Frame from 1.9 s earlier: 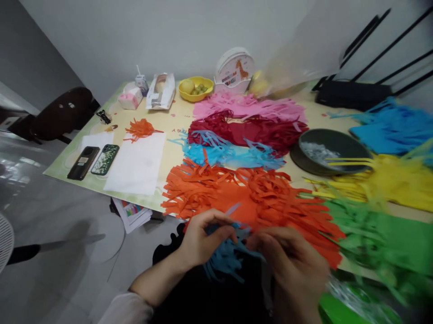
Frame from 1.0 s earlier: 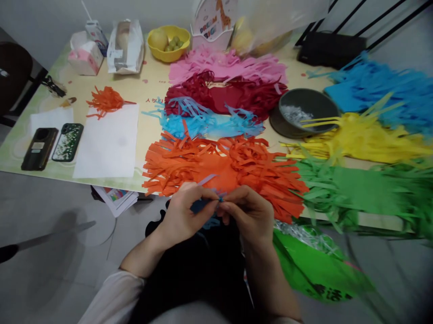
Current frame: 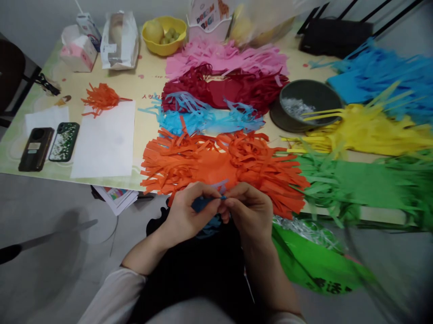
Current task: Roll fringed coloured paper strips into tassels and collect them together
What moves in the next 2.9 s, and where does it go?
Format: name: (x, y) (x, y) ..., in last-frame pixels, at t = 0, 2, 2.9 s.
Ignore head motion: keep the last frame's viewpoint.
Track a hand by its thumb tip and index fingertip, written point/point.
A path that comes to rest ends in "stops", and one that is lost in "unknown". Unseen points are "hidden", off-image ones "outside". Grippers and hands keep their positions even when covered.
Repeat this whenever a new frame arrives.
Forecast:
light blue paper tassel: (210, 216) (107, 174) (97, 111)
left hand: (219, 200)/(219, 202) (101, 142)/(91, 131) (213, 103)/(214, 102)

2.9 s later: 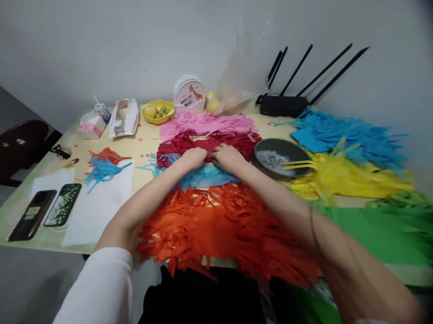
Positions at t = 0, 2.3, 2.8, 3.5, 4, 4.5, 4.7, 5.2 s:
dark red fringed paper strip: (208, 151) (119, 148) (145, 217) (235, 304) (259, 280) (245, 278) (242, 282) (249, 277)
left hand: (204, 161)/(206, 159) (98, 162)/(100, 158) (124, 211)/(131, 208) (208, 283)/(195, 275) (240, 272)/(225, 261) (194, 255)/(207, 261) (192, 292)/(204, 287) (214, 257)/(210, 264)

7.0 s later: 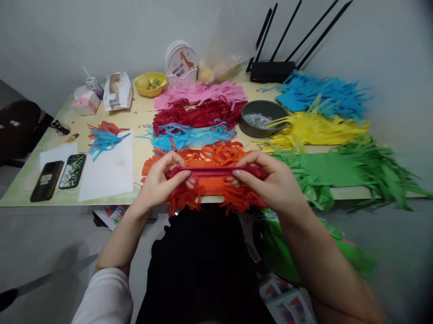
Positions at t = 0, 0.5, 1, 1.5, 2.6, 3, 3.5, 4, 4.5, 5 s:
dark red fringed paper strip: (212, 173) (209, 173) (210, 176) (210, 176) (217, 203) (223, 195) (214, 179) (242, 202) (223, 211) (211, 211)
silver twist tie: hidden hidden hidden hidden hidden hidden hidden hidden (260, 107) (217, 191)
left hand: (192, 170)/(187, 170) (191, 174)/(187, 175) (194, 175)/(189, 179) (191, 178)/(197, 176) (203, 205)/(218, 204) (217, 195)/(228, 193) (197, 185)/(209, 185) (235, 192)/(242, 205) (225, 195)/(232, 202) (214, 193)/(218, 200)
right hand: (230, 171)/(233, 170) (235, 174)/(227, 174) (227, 175)/(230, 178) (230, 178)/(227, 175) (218, 203)/(214, 211) (226, 205)/(220, 206) (261, 112)/(253, 117) (244, 121)/(248, 117) (262, 109)/(258, 107) (222, 180)/(225, 180)

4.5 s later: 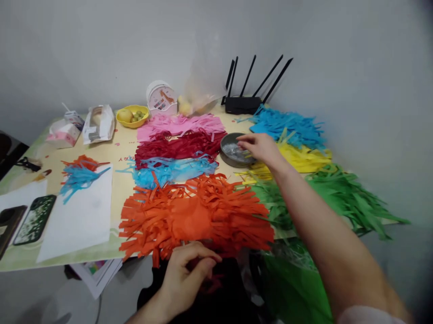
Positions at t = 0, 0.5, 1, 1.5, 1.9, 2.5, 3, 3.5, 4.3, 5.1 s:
dark red fringed paper strip: (211, 281) (199, 277) (190, 288) (189, 292) (187, 278) (186, 287) (187, 287) (187, 286) (188, 271) (185, 279)
silver twist tie: (237, 143) (203, 251) (192, 264) (191, 257) (186, 248) (186, 257) (186, 258) (191, 255) (183, 258) (185, 260)
left hand: (212, 257)/(221, 265) (199, 254)/(205, 260) (187, 262)/(192, 265) (188, 260)/(193, 265) (183, 246)/(186, 247) (190, 254)/(189, 256) (193, 259)/(185, 259) (190, 258)/(188, 256) (182, 260)/(183, 270) (183, 253)/(185, 255)
right hand: (240, 146)/(236, 143) (207, 238)/(211, 233) (201, 268)/(206, 266) (200, 253)/(204, 253) (186, 252)/(190, 247) (183, 260)/(187, 256) (193, 261)/(188, 259) (193, 255)/(193, 258) (179, 271)/(185, 256) (180, 269)/(186, 253)

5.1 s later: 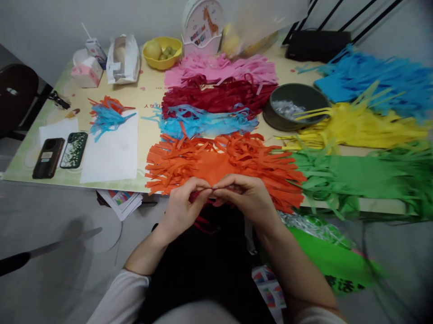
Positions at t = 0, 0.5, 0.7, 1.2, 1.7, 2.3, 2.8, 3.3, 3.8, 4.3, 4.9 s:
dark red fringed paper strip: (207, 212) (207, 213) (206, 215) (210, 211) (162, 224) (77, 111) (90, 126) stops
pink fringed paper strip: hidden hidden hidden hidden hidden hidden (216, 62) (214, 64) (210, 54) outside (187, 95)
left hand: (210, 190)/(211, 193) (211, 191)/(212, 194) (214, 195)/(210, 195) (217, 195)/(212, 194) (147, 182)/(148, 187) (128, 120)/(129, 119) (215, 72)/(214, 69) (210, 77)/(207, 74) (209, 33)/(208, 39) outside (162, 100)/(166, 97)
right hand: (210, 199)/(213, 191) (212, 199)/(215, 191) (212, 200)/(213, 193) (215, 189)/(215, 192) (215, 195)/(211, 194) (226, 141)/(221, 149) (212, 73)/(214, 67) (215, 76)/(217, 71) (201, 77)/(202, 69) (214, 46)/(215, 48) (200, 100)/(190, 97)

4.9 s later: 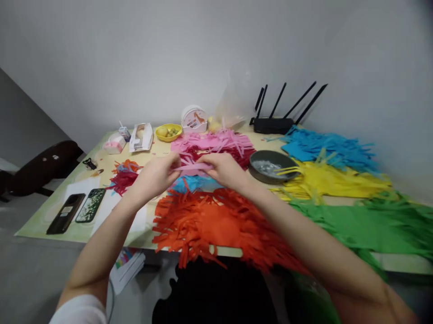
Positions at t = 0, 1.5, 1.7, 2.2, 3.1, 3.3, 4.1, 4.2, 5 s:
pink fringed paper strip: (192, 167) (246, 215) (248, 219) (244, 224) (248, 232) (251, 233) (257, 237) (253, 238) (243, 232)
left hand: (176, 171)/(179, 169) (227, 219)/(231, 191) (223, 212)/(226, 200) (221, 217)/(216, 215) (216, 226)/(231, 227) (218, 228)/(233, 235) (235, 232)/(216, 236) (238, 234)/(218, 237) (234, 231)/(215, 235)
right hand: (201, 170)/(194, 168) (274, 215)/(256, 213) (273, 222)/(250, 205) (259, 216)/(255, 215) (282, 235)/(278, 245) (284, 234)/(278, 247) (280, 261)/(250, 221) (267, 247)/(249, 221) (257, 240)/(264, 241)

